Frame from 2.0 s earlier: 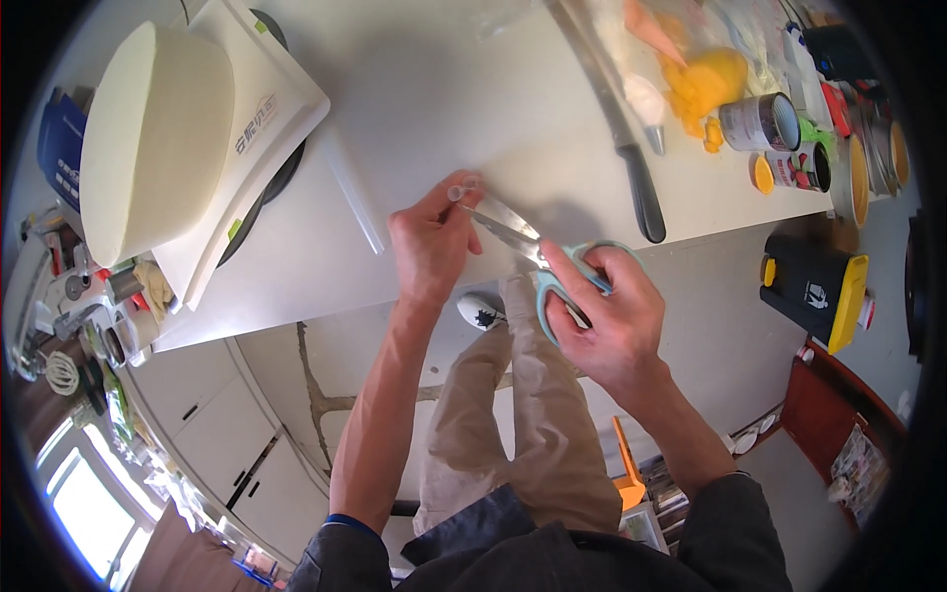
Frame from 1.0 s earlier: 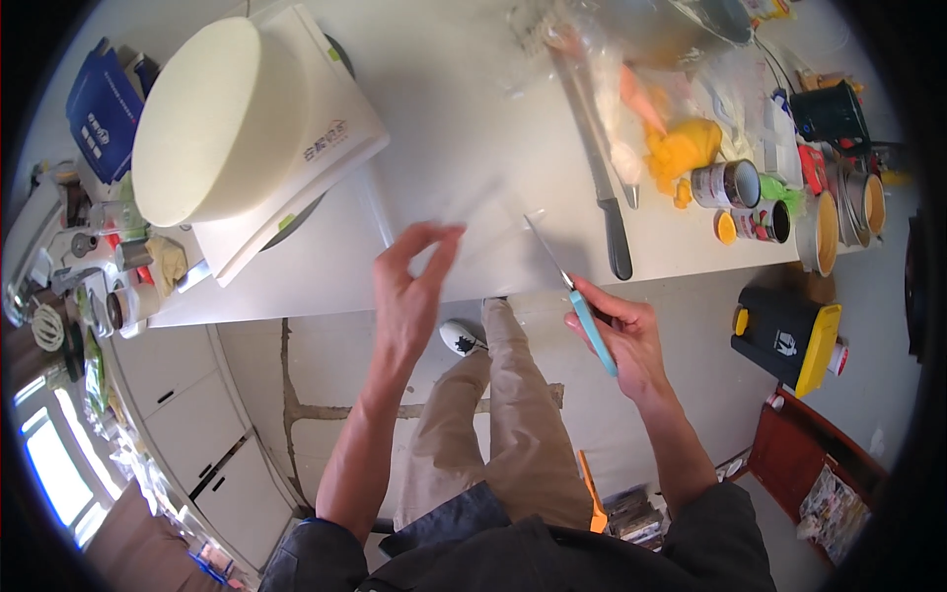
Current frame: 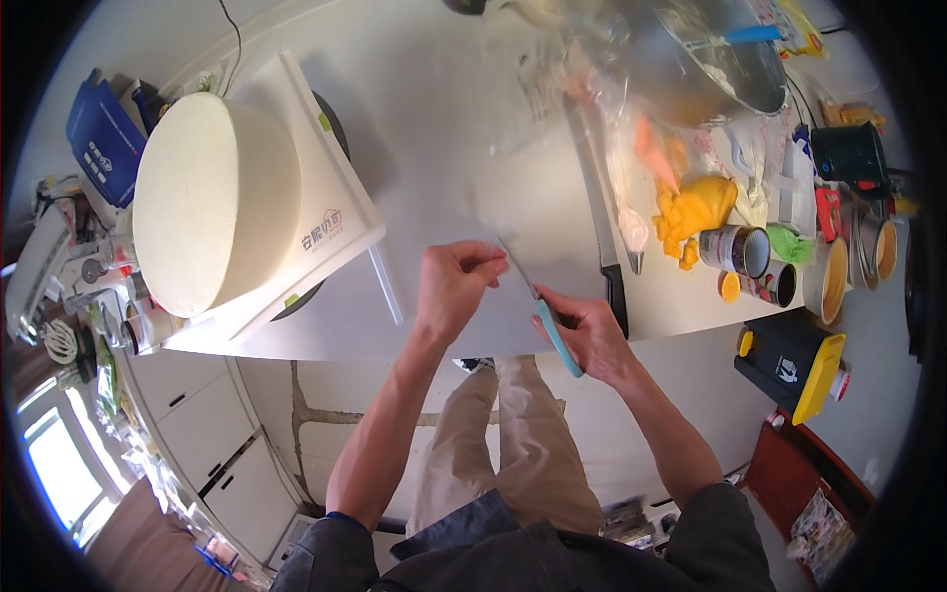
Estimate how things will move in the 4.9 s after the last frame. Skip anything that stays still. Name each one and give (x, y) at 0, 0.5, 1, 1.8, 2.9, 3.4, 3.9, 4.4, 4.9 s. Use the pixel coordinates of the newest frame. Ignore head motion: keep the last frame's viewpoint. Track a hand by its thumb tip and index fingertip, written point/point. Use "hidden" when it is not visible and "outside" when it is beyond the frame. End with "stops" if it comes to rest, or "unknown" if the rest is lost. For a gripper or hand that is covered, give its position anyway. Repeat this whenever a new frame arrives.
light blue scissors: (542, 306) (532, 286) (528, 278) (545, 266) (581, 232) (581, 232) (581, 232) (581, 232) (570, 224)
clear plastic dowel tube: (491, 258) (485, 248) (477, 239) (438, 232) (364, 350) hidden hidden hidden hidden
clear plastic dowel tube: (386, 284) (386, 284) (386, 284) (386, 284) (388, 282) (440, 353) (461, 314) (472, 321) (471, 302)
left hand: (501, 264)/(502, 262) (490, 253)/(492, 250) (482, 243)/(483, 239) (456, 228)/(446, 220) (375, 346)/(368, 336) (433, 330)/(438, 316) (468, 308)/(470, 291) (470, 305)/(473, 283) (480, 299)/(473, 283)
right hand: (536, 320)/(527, 292) (528, 302)/(517, 276) (523, 294)/(511, 267) (550, 297)/(551, 253) (392, 275)/(415, 278) (473, 365)/(487, 361) (483, 318)/(478, 314) (474, 318)/(462, 308) (591, 248)/(584, 206)

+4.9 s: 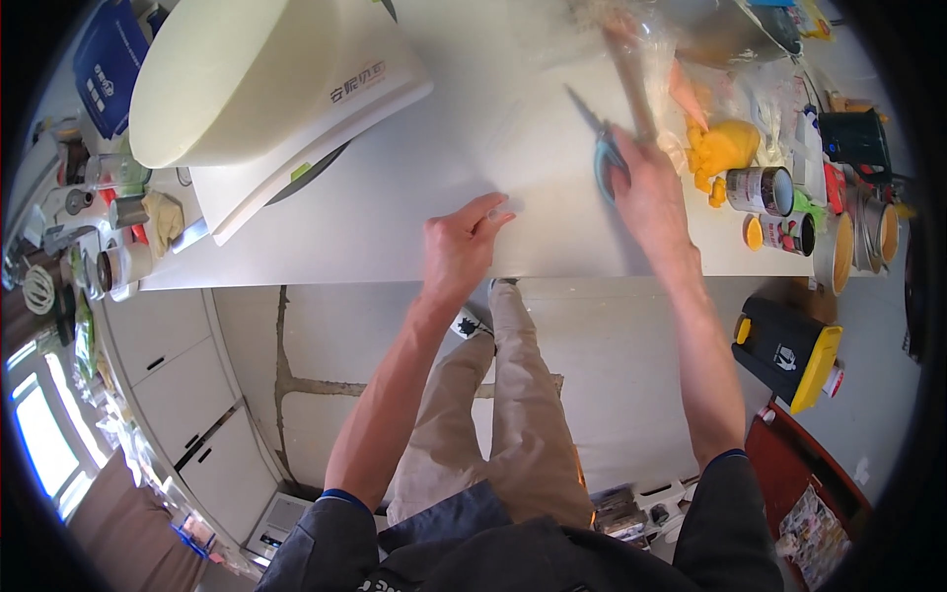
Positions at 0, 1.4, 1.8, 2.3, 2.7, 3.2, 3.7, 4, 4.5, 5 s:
light blue scissors: (604, 144) (559, 273) (569, 284) (557, 181) (551, 120) (593, 116) (580, 124) stops
clear plastic dowel tube: (500, 212) (509, 206) (502, 217) (495, 114) (477, 84) (459, 108) (507, 133) (466, 174) (390, 255) (316, 347)
clear plastic cake support disc: hidden hidden hidden hidden hidden hidden hidden hidden outside (457, 298)
left hand: (506, 219)/(498, 202) (494, 226)/(488, 203) (510, 223)/(510, 225) (503, 152)/(508, 156) (490, 109)/(498, 113) (474, 137)/(480, 127) (503, 162)/(486, 160) (479, 207)/(462, 215) (390, 392)/(398, 404) (344, 346)/(382, 343)
right hand: (623, 172)/(617, 127) (569, 303)/(566, 256) (569, 312)/(561, 268) (550, 195)/(540, 166) (550, 128)/(539, 112) (607, 141)/(604, 105) (530, 26)/(518, 10) (505, 13)/outside outside (463, 260)/(461, 224)

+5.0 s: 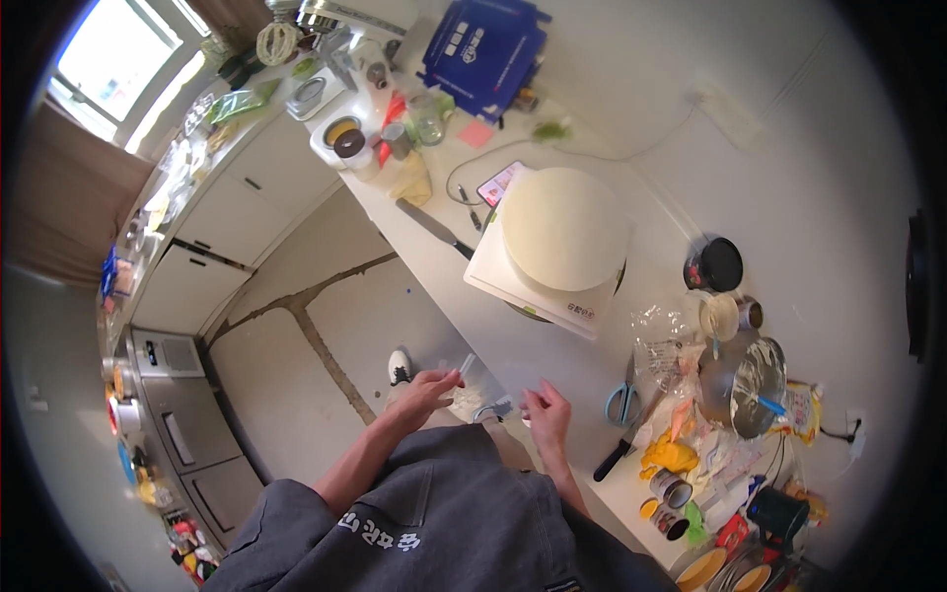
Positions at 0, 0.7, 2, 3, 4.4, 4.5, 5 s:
clear plastic dowel tube: (465, 366) (338, 270) (279, 260) (258, 270) hidden hidden hidden
clear plastic cake support disc: (506, 404) (346, 255) (302, 207) (297, 208) (309, 233) (322, 226) (300, 233)
left hand: (453, 371)/(462, 387) (338, 268)/(347, 274) (295, 231)/(302, 194) (284, 232)/(290, 204) (290, 258)/(314, 223) (305, 252)/(328, 215) (309, 246)/(317, 246)
right hand: (528, 394)/(540, 379) (349, 259)/(354, 247) (302, 234)/(300, 214) (292, 247)/(291, 217) (302, 247)/(301, 224) (308, 238)/(311, 219) (293, 250)/(278, 218)

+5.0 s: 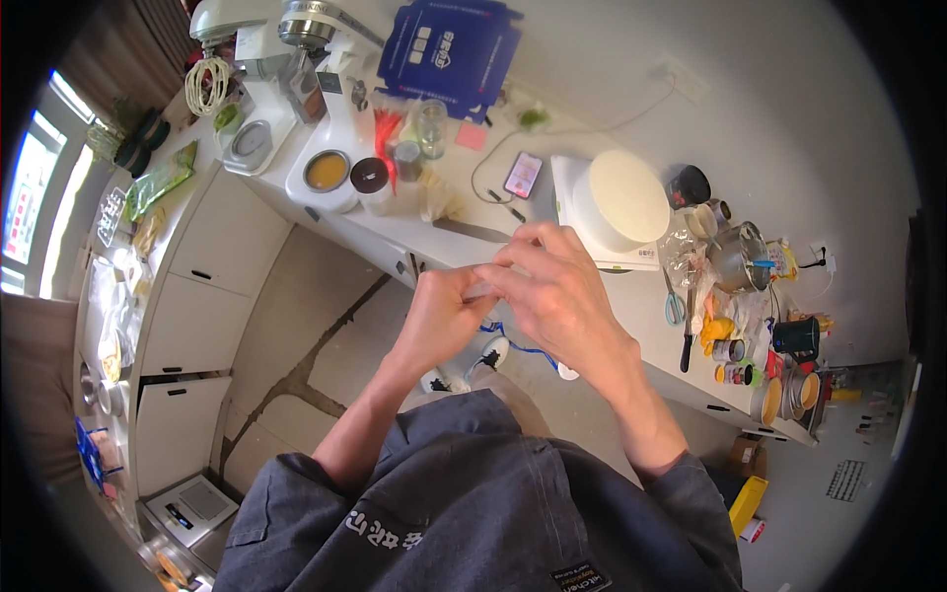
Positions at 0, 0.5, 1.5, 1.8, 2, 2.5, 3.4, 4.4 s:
clear plastic cake support disc: (491, 278) (504, 254) (495, 241) (497, 249) (504, 254) (516, 239) (489, 268) (488, 247)
left hand: (490, 291)/(490, 288) (464, 279)/(472, 272) unknown
right hand: (515, 297)/(491, 269) (557, 241)/(559, 228) (560, 299)/(562, 286) (544, 305)/(546, 288) (531, 306)/(532, 290) (530, 293)/(529, 279) (493, 287)/(496, 259) (549, 280)/(550, 265)

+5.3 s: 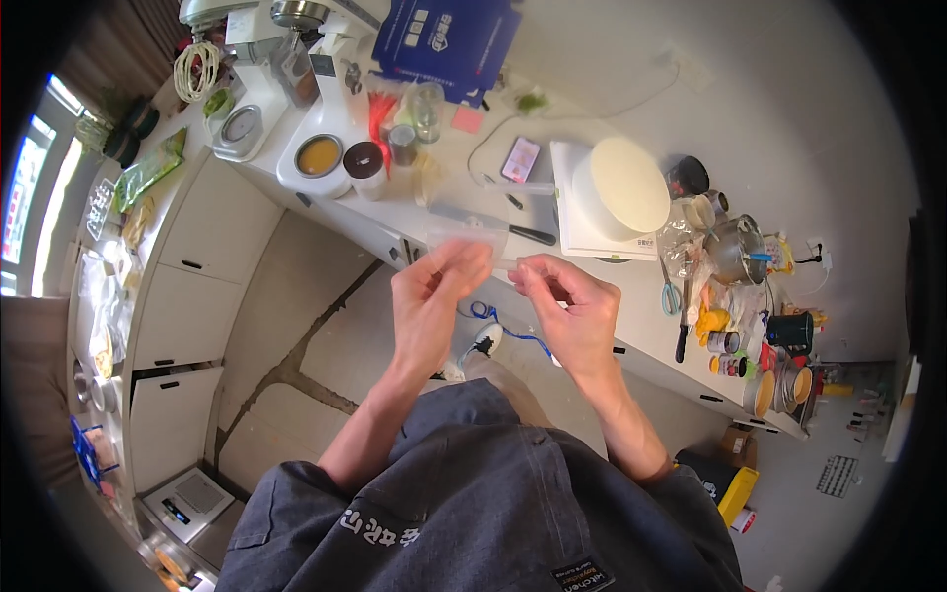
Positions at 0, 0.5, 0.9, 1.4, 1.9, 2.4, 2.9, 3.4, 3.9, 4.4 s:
clear plastic cake support disc: (476, 225) (517, 261) (600, 324) (644, 326) (640, 305) (637, 307) (684, 300) (666, 176) (644, 170) (641, 172)
left hand: (462, 259)/(476, 245) (462, 282)/(479, 243) (552, 336)/(580, 317) (630, 323)/(623, 314) (629, 310)/(625, 314) (625, 315)/(622, 320) (677, 300)/(671, 306) (659, 165)/(648, 168) (634, 165)/(622, 172) (629, 170)/(618, 175)
right hand: (526, 271)/(527, 260) (579, 275)/(569, 262) (625, 344)/(631, 327) (661, 342)/(663, 331) (651, 324)/(656, 309) (652, 326)/(656, 312) (696, 310)/(696, 293) (689, 174)/(682, 158) (666, 171)/(659, 159) (662, 175)/(655, 163)

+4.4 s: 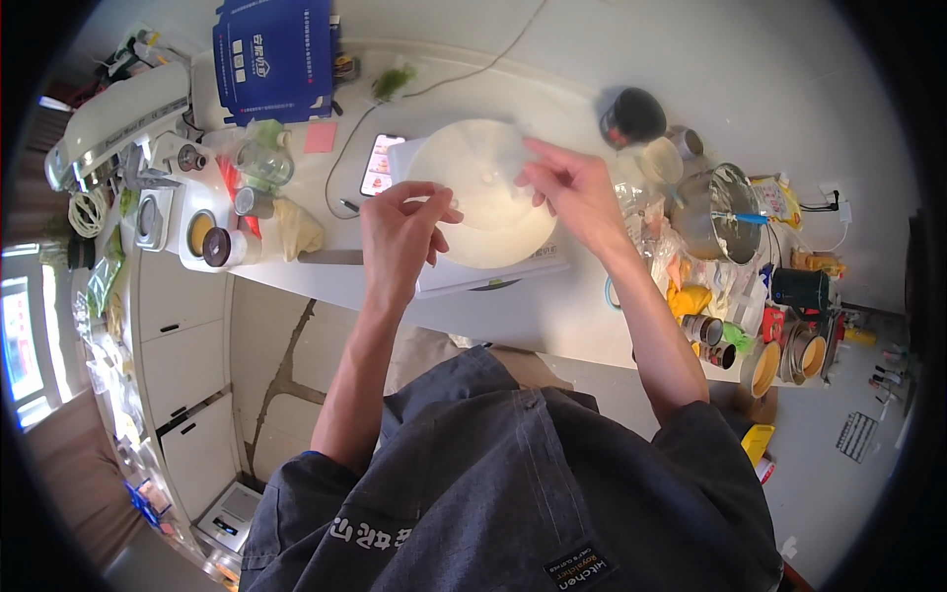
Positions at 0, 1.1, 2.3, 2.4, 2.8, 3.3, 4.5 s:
left hand: (448, 193)/(445, 197) (465, 215)/(470, 183) (463, 219)/(467, 193) (463, 217)/(467, 192) (459, 211)/(507, 201) (449, 205)/(505, 198) (485, 350)/(498, 340)
right hand: (528, 169)/(525, 145) (502, 211)/(501, 181) (500, 216)/(495, 166) (502, 210)/(496, 166) (606, 214)/(611, 198) (608, 268)/(615, 253) (621, 226)/(615, 239)

